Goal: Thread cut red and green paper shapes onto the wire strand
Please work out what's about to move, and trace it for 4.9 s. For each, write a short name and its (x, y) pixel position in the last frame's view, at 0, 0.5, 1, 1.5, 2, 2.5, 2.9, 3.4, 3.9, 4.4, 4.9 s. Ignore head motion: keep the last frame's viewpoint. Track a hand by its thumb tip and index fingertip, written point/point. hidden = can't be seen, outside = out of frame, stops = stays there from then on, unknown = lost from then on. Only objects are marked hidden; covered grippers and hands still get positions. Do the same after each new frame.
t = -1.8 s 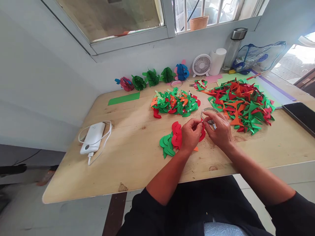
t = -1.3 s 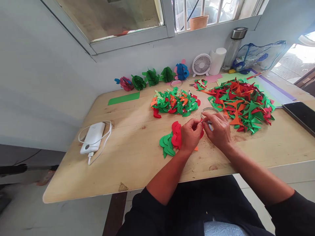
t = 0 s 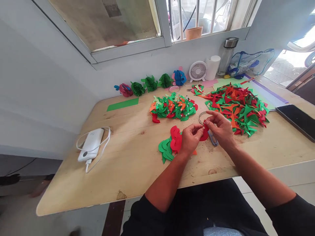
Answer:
red curved paper cutout: (205, 132) (207, 132) (201, 127) (198, 124) stops
left hand: (204, 129)/(204, 128) (206, 132)/(206, 131) (199, 127)/(200, 128) (196, 125)/(196, 124) (197, 125)/(197, 125) (199, 126)/(198, 126) (199, 126)/(198, 127) (199, 126)/(197, 126) (199, 126)/(199, 127) (200, 126)/(199, 127) (199, 126)/(197, 125)
right hand: (206, 122)/(206, 113) (208, 120)/(209, 111) (213, 116)/(211, 116) (206, 123)/(205, 123) (203, 125)/(202, 126) (202, 125)/(203, 127) (202, 123)/(203, 126) (199, 126)/(202, 128) (200, 126)/(202, 128) (201, 126)/(202, 126) (202, 124)/(203, 128)

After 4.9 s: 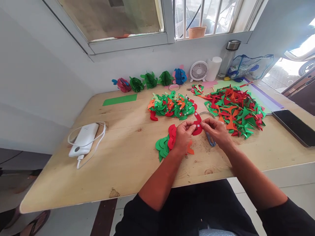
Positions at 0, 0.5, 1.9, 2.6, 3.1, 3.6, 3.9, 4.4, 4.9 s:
red curved paper cutout: (198, 125) (202, 121) (198, 124) (200, 139) hidden hidden hidden hidden (198, 138)
thin roll of white tape: (206, 118) (206, 118) (206, 118) (206, 118) (208, 120) (207, 120) (204, 120) (201, 123) (191, 123)
blue-handled thread snips: (210, 139) (210, 139) (211, 130) (222, 126) (232, 123) (237, 121) (229, 127) (229, 122) (229, 123)
left hand: (198, 126)/(195, 125) (200, 127)/(200, 127) (197, 130)/(197, 130) (197, 136)/(198, 137) (205, 130)/(208, 128) (209, 130)/(210, 129) (205, 130)/(205, 129) (203, 132)/(204, 131) (198, 129)/(204, 122)
right hand: (201, 124)/(202, 128) (201, 123)/(203, 127) (207, 125)/(207, 119) (220, 115)/(218, 114) (232, 111)/(228, 112) (241, 110)/(239, 109) (226, 113)/(220, 111) (215, 119)/(217, 119) (216, 120)/(215, 117)

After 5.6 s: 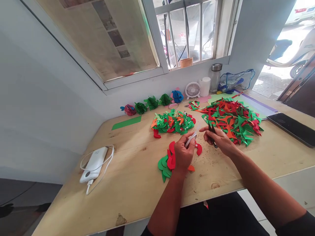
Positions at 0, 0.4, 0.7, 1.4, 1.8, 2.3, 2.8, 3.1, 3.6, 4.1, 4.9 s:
blue-handled thread snips: (212, 134) (210, 137) (211, 136) (210, 137) (210, 137) (208, 134) (207, 131) (206, 132) stops
right hand: (205, 131)/(200, 132) (205, 130)/(198, 131) (207, 128)/(199, 131) (207, 129)/(200, 137) (206, 129)/(202, 139) (204, 131)/(201, 137) (203, 132)/(201, 133) stops

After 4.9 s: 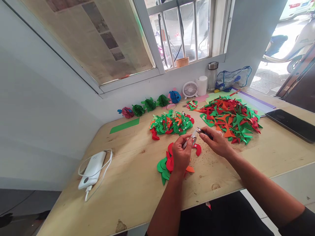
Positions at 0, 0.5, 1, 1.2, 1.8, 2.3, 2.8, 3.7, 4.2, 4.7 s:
right hand: (199, 135)/(199, 135) (199, 135)/(198, 136) (199, 136)/(197, 137) (199, 136)/(196, 138) (200, 134)/(199, 141) stops

